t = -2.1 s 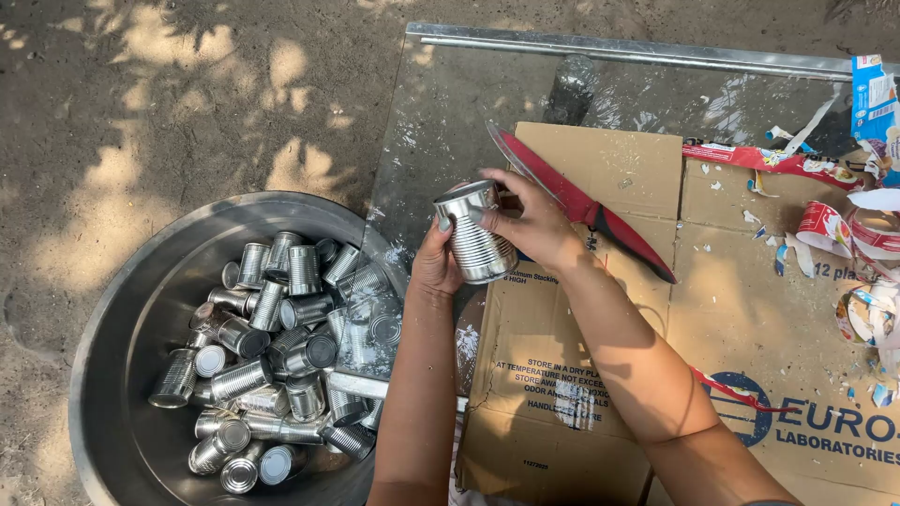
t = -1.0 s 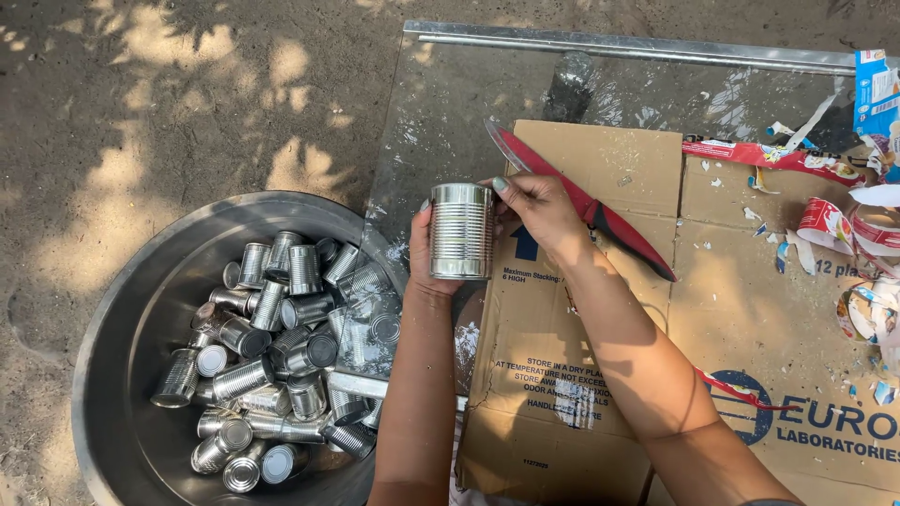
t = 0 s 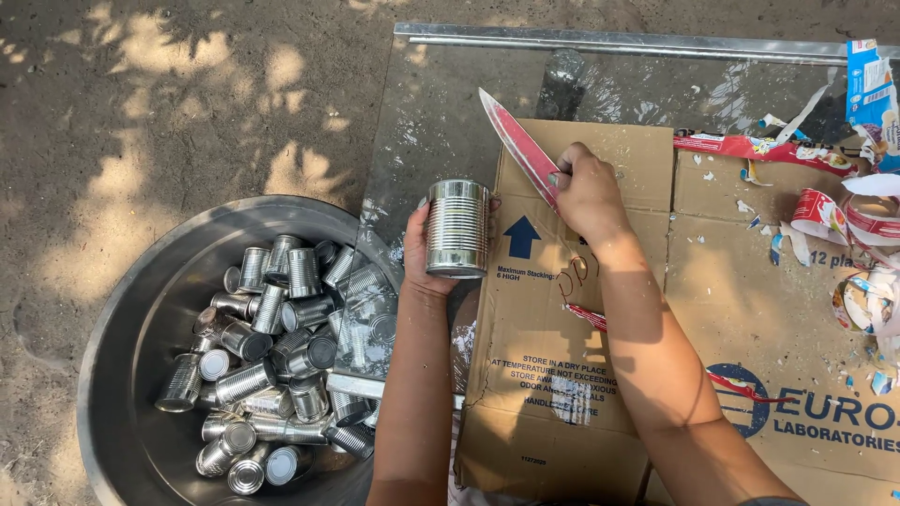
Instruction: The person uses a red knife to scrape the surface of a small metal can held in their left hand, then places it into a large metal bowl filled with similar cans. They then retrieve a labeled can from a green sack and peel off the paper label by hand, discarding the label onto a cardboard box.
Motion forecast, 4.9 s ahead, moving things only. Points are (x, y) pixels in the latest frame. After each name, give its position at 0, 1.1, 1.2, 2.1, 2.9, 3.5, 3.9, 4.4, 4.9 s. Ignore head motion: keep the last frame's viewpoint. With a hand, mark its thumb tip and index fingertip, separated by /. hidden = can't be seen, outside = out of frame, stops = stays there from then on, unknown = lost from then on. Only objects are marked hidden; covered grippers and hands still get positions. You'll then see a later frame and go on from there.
red kitchen knife: (560, 195) (481, 190) (481, 191) (490, 201) (486, 195) (488, 193) stops
left hand: (422, 198)/(476, 193) (428, 196)/(460, 203) (425, 194)/(457, 205) (436, 194)/(469, 205) stops
right hand: (553, 179)/(560, 174) (497, 197)/(454, 191) (497, 200)/(452, 190) (500, 195)/(462, 194) (496, 196)/(457, 195) (497, 193)/(472, 192) stops

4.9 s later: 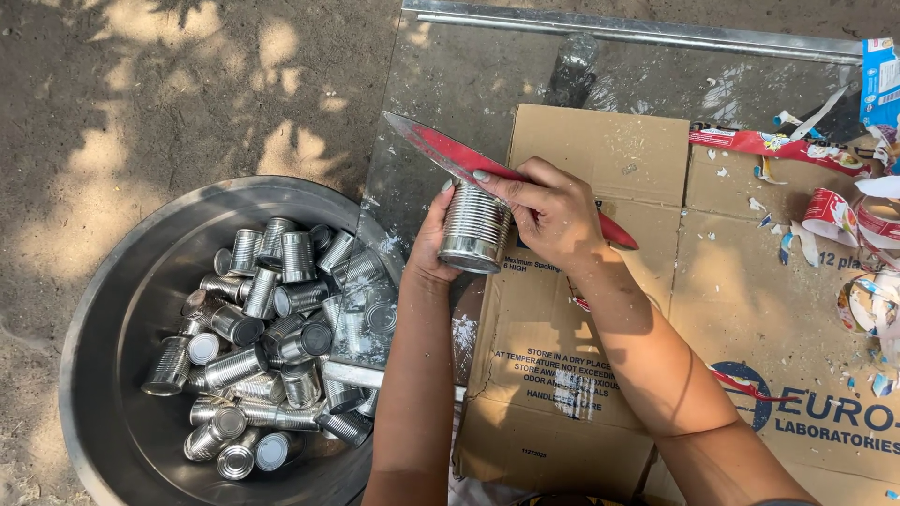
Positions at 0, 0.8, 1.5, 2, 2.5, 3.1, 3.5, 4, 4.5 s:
ribbed silver tin can: (475, 226) (472, 225) (474, 223) (473, 229) (472, 229) (473, 221) (463, 215) (476, 204) (474, 208)
red kitchen knife: (509, 181) (506, 184) (511, 175) (509, 184) (510, 188) (539, 157) (586, 191) stops
left hand: (447, 179)/(478, 192) (443, 176)/(473, 192) (447, 176)/(477, 187) (448, 178)/(475, 192) (446, 183)/(469, 198) (446, 183)/(480, 189) (430, 202)/(451, 184) (446, 210)/(452, 152) (438, 202)/(457, 167)
right hand: (506, 186)/(481, 182) (506, 188)/(477, 184) (511, 181)/(488, 174) (510, 184)/(479, 186) (513, 188)/(475, 187) (540, 162)/(524, 142) (552, 161)/(555, 140) (513, 171)/(494, 160) (498, 177)/(495, 173)

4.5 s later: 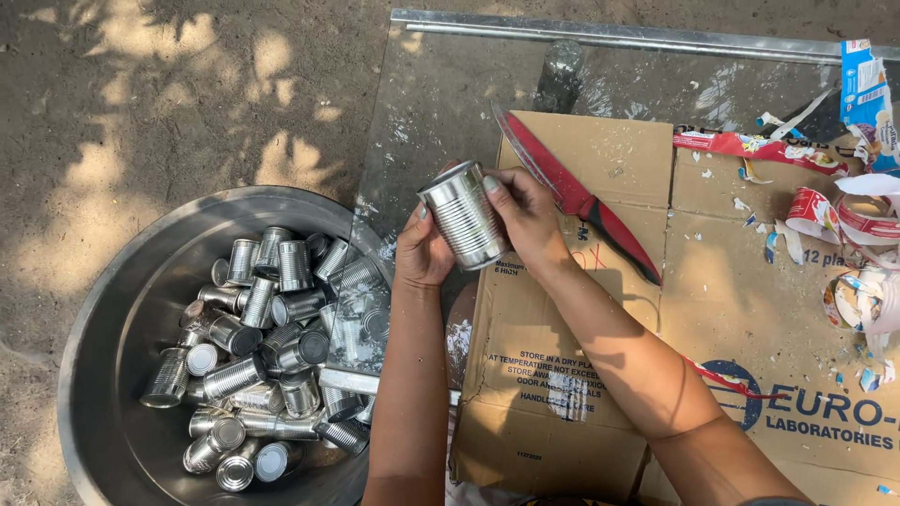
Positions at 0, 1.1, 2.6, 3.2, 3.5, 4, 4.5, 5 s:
red kitchen knife: (575, 197) (503, 169) (486, 197) (482, 189) (483, 191) (483, 190) (483, 196) (488, 188)
left hand: (429, 210)/(448, 176) (416, 184)/(472, 187) (419, 191)/(458, 195) (421, 194)/(463, 196) (421, 196)/(462, 198) (424, 195)/(461, 199) (425, 191)/(459, 195) (427, 193)/(470, 191)
right hand: (488, 184)/(485, 181) (506, 192)/(480, 173) (453, 244)/(456, 183) (451, 253)/(453, 176) (452, 251)/(453, 183) (450, 245)/(456, 185) (455, 247)/(457, 186) (456, 256)/(461, 174)

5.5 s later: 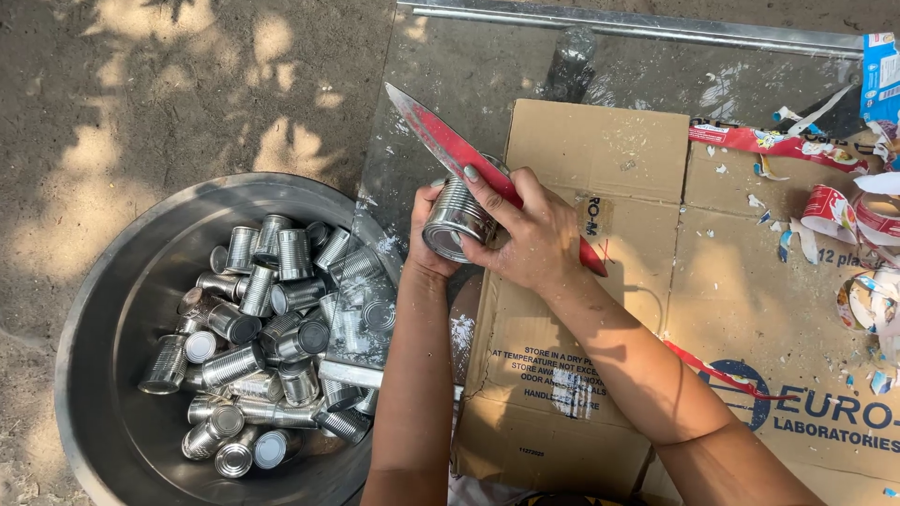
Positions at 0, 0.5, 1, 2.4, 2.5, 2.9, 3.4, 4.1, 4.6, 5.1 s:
right hand: (463, 234)/(465, 171) (467, 252)/(471, 176) (468, 255)/(474, 164) (467, 240)/(473, 169) (469, 239)/(475, 171) (467, 237)/(472, 182) (463, 253)/(476, 167) (467, 242)/(472, 180) (464, 242)/(467, 184) (467, 264)/(482, 158)

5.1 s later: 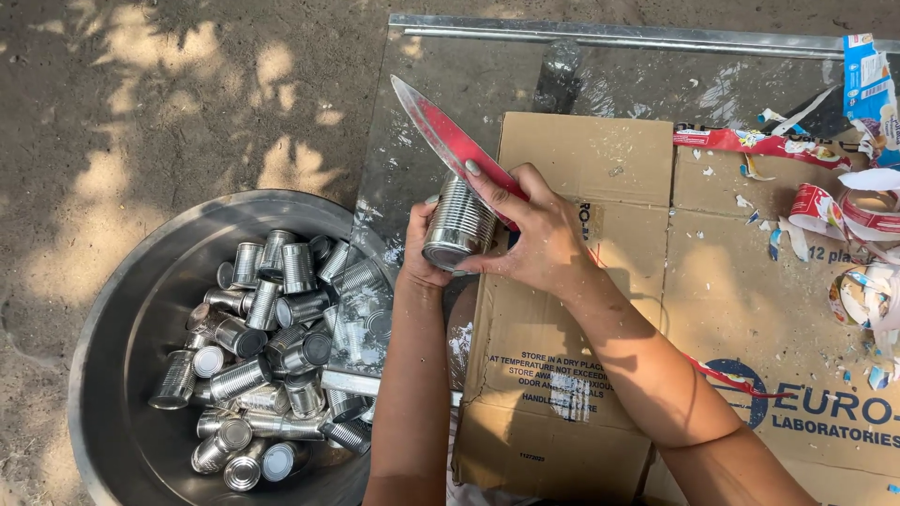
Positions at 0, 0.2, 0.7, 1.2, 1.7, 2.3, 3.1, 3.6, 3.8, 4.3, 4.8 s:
red kitchen knife: (495, 180) (491, 188) (487, 191) (486, 195) (487, 194) (491, 197) (490, 192) (570, 180) (580, 199) stops
left hand: (432, 193)/(466, 198) (433, 194)/(468, 200) (433, 194)/(468, 200) (431, 189)/(471, 201) (432, 187)/(470, 202) (436, 189)/(470, 200) (430, 199)/(469, 198) (426, 208)/(452, 190) (442, 221)/(448, 172) (447, 236)/(441, 164) (453, 246)/(457, 165)
right hand: (459, 271)/(469, 168) (458, 265)/(462, 179) (459, 257)/(460, 186) (458, 253)/(458, 190) (458, 250)/(459, 191) (461, 241)/(462, 191) (459, 282)/(462, 182) (565, 182)/(566, 137) (525, 177)/(529, 147) (506, 184)/(479, 175) (502, 189)/(493, 199)

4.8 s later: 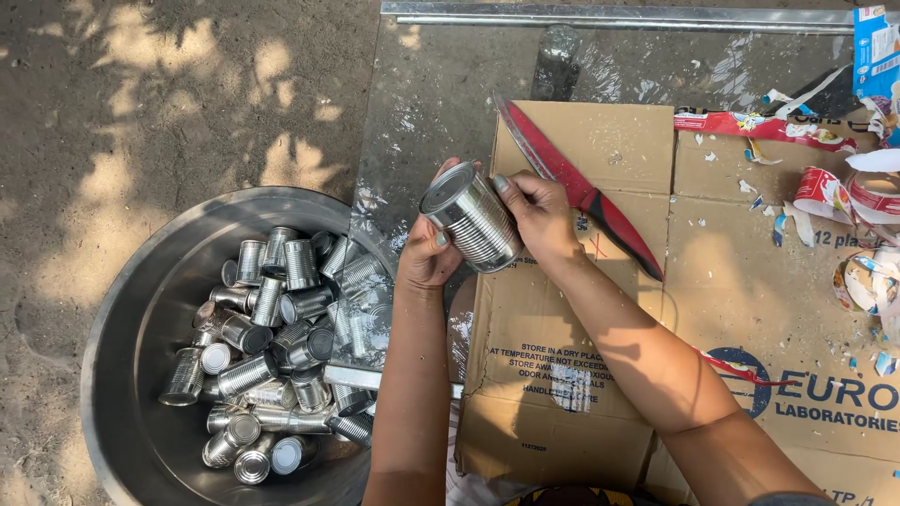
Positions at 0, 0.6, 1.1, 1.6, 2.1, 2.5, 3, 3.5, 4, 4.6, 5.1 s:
ribbed silver tin can: (471, 216) (477, 223) (436, 209) (447, 210) (466, 215) (455, 211) (461, 213) stops
red kitchen knife: (578, 190) (578, 190) (572, 185) (530, 183) (490, 204) (499, 195) (499, 193) (507, 186) (500, 208) (488, 208) (488, 207)
left hand: (450, 241)/(453, 159) (456, 238)/(462, 165) (389, 184)/(456, 176) (409, 190)/(465, 174) (431, 192)/(467, 193) (419, 191)/(459, 189) (425, 185)/(467, 190) (429, 193)/(464, 195) (427, 191)/(463, 194) (431, 202)/(462, 204) (431, 200)/(459, 204)
right hand: (499, 182)/(491, 192) (499, 184)/(501, 192) (554, 193)/(573, 157) (527, 184)/(514, 139) (461, 251)/(462, 189) (462, 254)/(473, 171) (465, 256)/(471, 168) (486, 210)/(482, 160) (468, 255)/(466, 193) (458, 253)/(453, 207) (459, 246)/(456, 206)

